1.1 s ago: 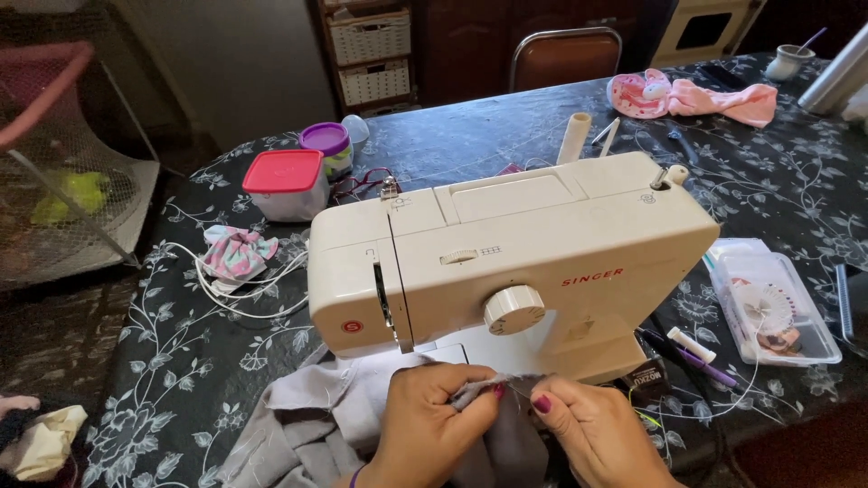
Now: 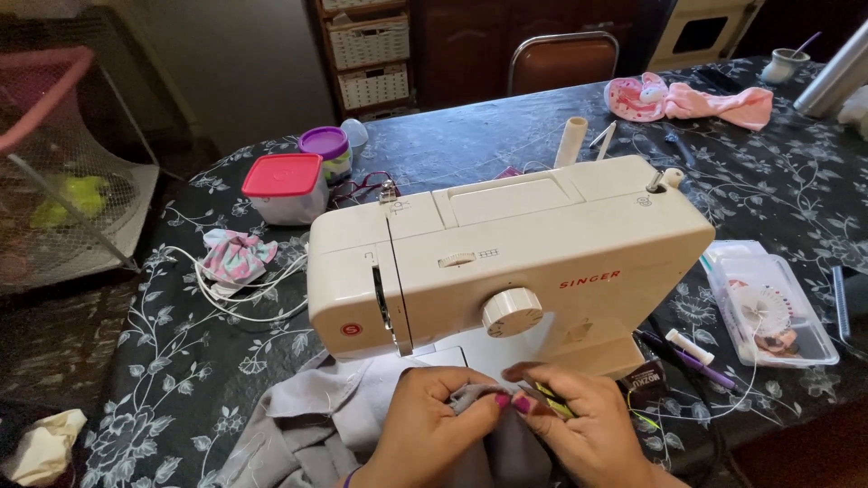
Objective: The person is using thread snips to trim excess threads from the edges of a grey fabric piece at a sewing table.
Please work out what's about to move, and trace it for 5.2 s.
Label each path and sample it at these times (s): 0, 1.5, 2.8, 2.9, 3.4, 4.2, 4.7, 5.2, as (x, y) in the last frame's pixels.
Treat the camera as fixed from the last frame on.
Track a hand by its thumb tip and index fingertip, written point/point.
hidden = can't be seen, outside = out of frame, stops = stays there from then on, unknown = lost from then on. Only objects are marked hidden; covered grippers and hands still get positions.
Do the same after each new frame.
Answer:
yellow-handled thread snips: (553, 400) (546, 435) (543, 421) (547, 419) (564, 415) (570, 415) (563, 433) (564, 438)
left hand: (495, 398)/(512, 401) (506, 397)/(511, 416) (504, 406)/(513, 411) (507, 407)/(513, 415) (494, 403)/(515, 398) (491, 406)/(507, 400) (493, 425)/(496, 433) (494, 417)/(501, 420)
right hand: (519, 403)/(511, 378) (522, 416)/(515, 391) (541, 412)/(520, 396) (548, 413)/(527, 397) (552, 427)/(557, 419) (546, 421)/(554, 409) (552, 409)/(533, 409) (541, 431)/(525, 405)

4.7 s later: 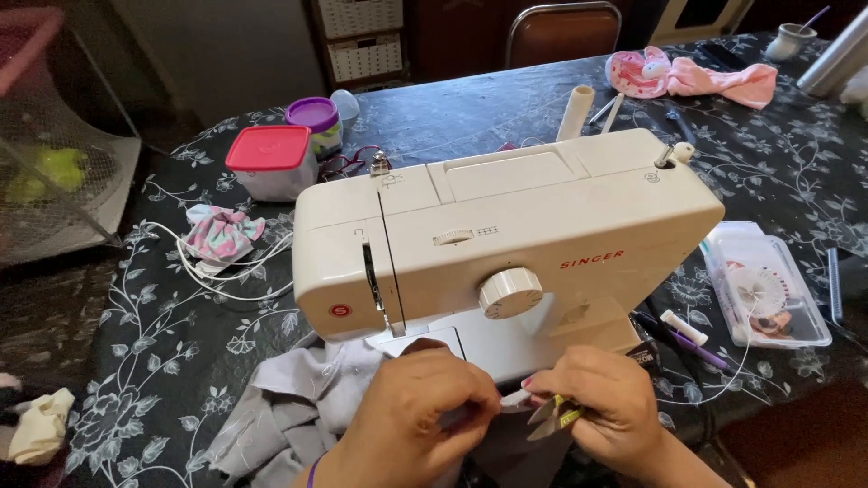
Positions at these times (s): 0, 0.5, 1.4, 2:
yellow-handled thread snips: (557, 413) (559, 419) (542, 440) (536, 452)
right hand: (547, 390)/(528, 389) (535, 412)/(520, 386) (529, 425)/(496, 399) (546, 427)/(505, 402)

